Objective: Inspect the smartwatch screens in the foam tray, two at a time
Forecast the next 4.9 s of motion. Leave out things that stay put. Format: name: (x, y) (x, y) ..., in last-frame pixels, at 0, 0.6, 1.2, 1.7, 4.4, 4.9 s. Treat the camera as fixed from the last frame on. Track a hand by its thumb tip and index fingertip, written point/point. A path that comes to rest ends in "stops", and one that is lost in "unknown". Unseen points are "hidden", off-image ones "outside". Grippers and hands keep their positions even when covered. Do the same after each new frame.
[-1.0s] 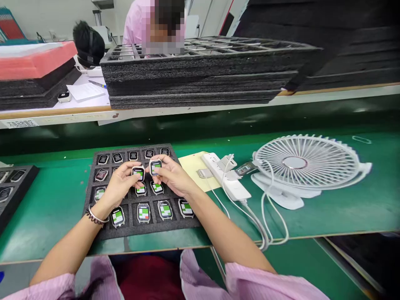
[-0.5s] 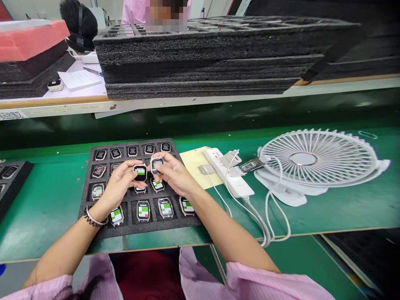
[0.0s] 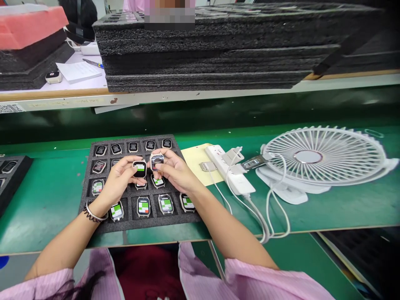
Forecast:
silver square smartwatch: (139, 169) (139, 169) (132, 165) (118, 158) hidden hidden
silver square smartwatch: (157, 162) (156, 162) (181, 207) (208, 195) hidden hidden
right hand: (154, 166)/(154, 155) (154, 167)/(153, 154) (168, 230)/(164, 177) (192, 214)/(169, 161) unknown

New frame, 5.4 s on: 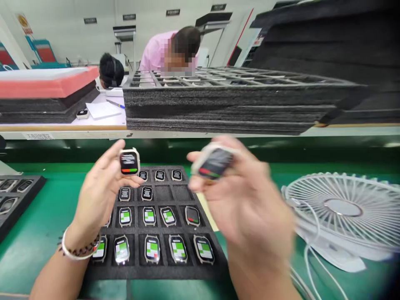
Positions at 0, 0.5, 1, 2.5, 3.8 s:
silver square smartwatch: (129, 163) (143, 169) (148, 173) (144, 164) (143, 37)
silver square smartwatch: (214, 163) (164, 169) (168, 170) (163, 163) (208, 22)
left hand: (121, 162)/(124, 144) (152, 177)/(145, 155) (149, 175)/(148, 159) (144, 167)/(143, 146) (188, 52)/outside
right hand: (212, 158)/(189, 151) (163, 179)/(160, 157) (163, 174)/(162, 160) (167, 155)/(160, 146) (211, 55)/outside

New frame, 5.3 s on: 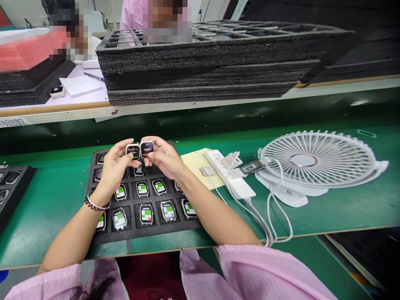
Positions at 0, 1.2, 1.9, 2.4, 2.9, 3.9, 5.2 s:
silver square smartwatch: (132, 152) (127, 149) (129, 149) (130, 148) (133, 152) (153, 160) (156, 168)
silver square smartwatch: (147, 149) (148, 147) (149, 147) (147, 147) (149, 151) (176, 154) (172, 166)
left hand: (136, 154)/(133, 141) (128, 150)/(125, 139) (136, 154)/(127, 136) (136, 155)/(128, 137) (131, 153)/(132, 141) (156, 169)/(154, 154) (101, 201)/(101, 191)
right hand: (148, 156)/(143, 141) (150, 149)/(145, 139) (151, 151)/(145, 137) (148, 158)/(143, 137) (146, 154)/(144, 143) (175, 165)/(172, 145) (119, 200)/(120, 188)

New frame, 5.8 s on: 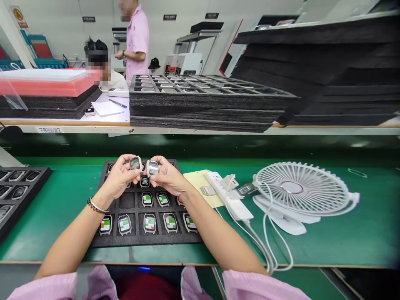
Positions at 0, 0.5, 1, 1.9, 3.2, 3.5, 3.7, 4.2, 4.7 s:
silver square smartwatch: (135, 164) (142, 170) (143, 175) (143, 176) hidden (140, 204) (143, 158) (144, 151) (145, 150)
silver square smartwatch: (152, 168) (158, 169) (160, 171) (158, 172) (172, 205) (204, 202) (175, 147) (164, 149) (162, 150)
left hand: (142, 171)/(134, 159) (148, 176)/(142, 162) (144, 173)/(142, 169) (144, 175)/(143, 169) unknown
right hand: (149, 179)/(152, 162) (157, 177)/(155, 163) (157, 169)/(155, 165) (156, 176)/(153, 166) (170, 230)/(158, 192) (228, 240)/(180, 191) (179, 154)/(169, 141) (168, 146)/(162, 141) (165, 147)/(159, 141)

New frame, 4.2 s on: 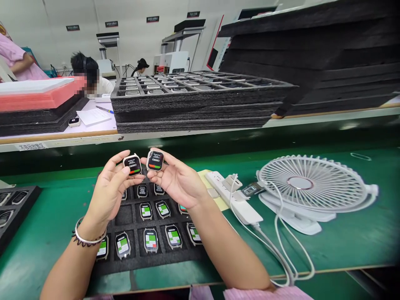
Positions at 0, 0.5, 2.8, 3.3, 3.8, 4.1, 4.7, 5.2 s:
silver square smartwatch: (132, 165) (132, 163) hidden (134, 166) (137, 167) (140, 170) (138, 166) (136, 164)

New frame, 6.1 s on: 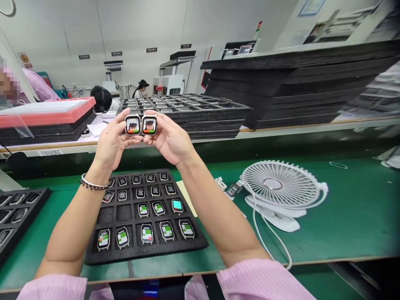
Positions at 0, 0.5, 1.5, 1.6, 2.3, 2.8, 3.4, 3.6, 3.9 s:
silver square smartwatch: (132, 125) (132, 98) (135, 164) (134, 172) (137, 183) stops
silver square smartwatch: (149, 125) (154, 95) (148, 163) (146, 171) (148, 181) stops
left hand: (125, 121)/(129, 111) (144, 108)/(129, 74) (142, 171)/(135, 152) (141, 176)/(135, 162) (141, 183)/(137, 175) (139, 185)/(136, 176) (137, 185)/(135, 177) (138, 187)/(135, 176) (140, 188)/(135, 177)
right hand: (152, 117)/(146, 115) (155, 109)/(149, 81) (149, 172)/(145, 155) (147, 177)/(143, 164) (146, 182)/(144, 175) (148, 186)/(145, 177) (150, 184)/(148, 173) stops

